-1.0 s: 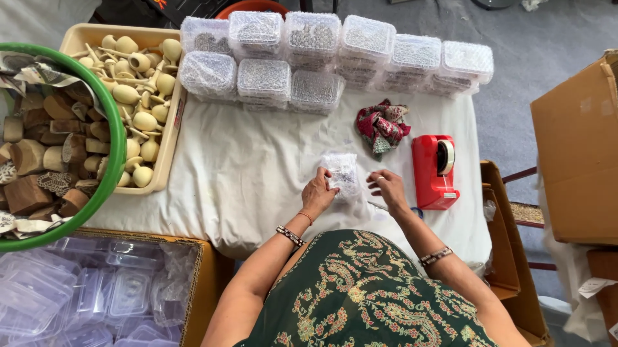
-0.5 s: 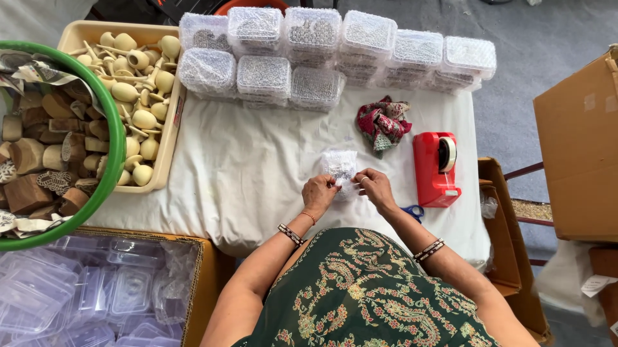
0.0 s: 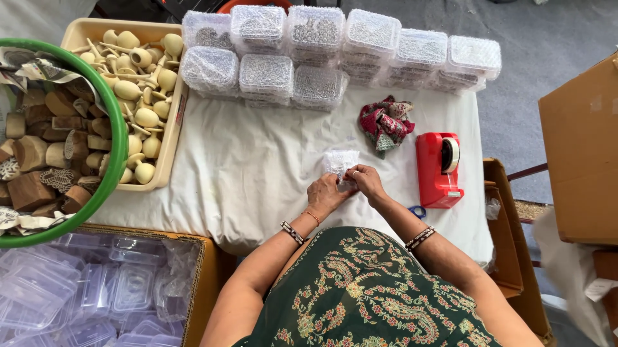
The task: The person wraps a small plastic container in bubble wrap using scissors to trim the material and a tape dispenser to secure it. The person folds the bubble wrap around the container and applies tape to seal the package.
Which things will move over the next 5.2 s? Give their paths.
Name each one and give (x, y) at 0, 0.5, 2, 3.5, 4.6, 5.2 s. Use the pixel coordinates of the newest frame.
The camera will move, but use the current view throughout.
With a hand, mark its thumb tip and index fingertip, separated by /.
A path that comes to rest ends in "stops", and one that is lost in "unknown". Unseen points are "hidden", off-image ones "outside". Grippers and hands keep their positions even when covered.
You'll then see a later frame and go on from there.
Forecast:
left hand: (358, 190)/(338, 187) (343, 179)/(335, 180) (345, 187)/(341, 179) (347, 187)/(329, 146) (339, 189)/(347, 170) (339, 190)/(346, 182)
right hand: (349, 171)/(346, 175) (354, 169)/(350, 173) (359, 180)/(360, 183) (360, 186)/(360, 184) (358, 186)/(348, 170) (371, 194)/(372, 186)

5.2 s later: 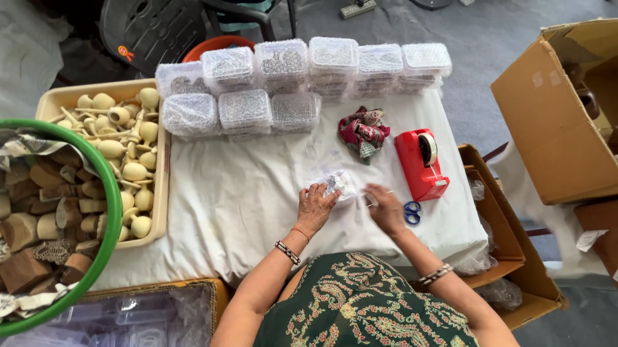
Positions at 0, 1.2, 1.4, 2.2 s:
strip of clear tape: hidden (437, 166) (435, 174) (434, 187)
right hand: (365, 199)/(364, 191) (444, 174)/(441, 175) (444, 186)/(442, 188) (438, 190)/(436, 194)

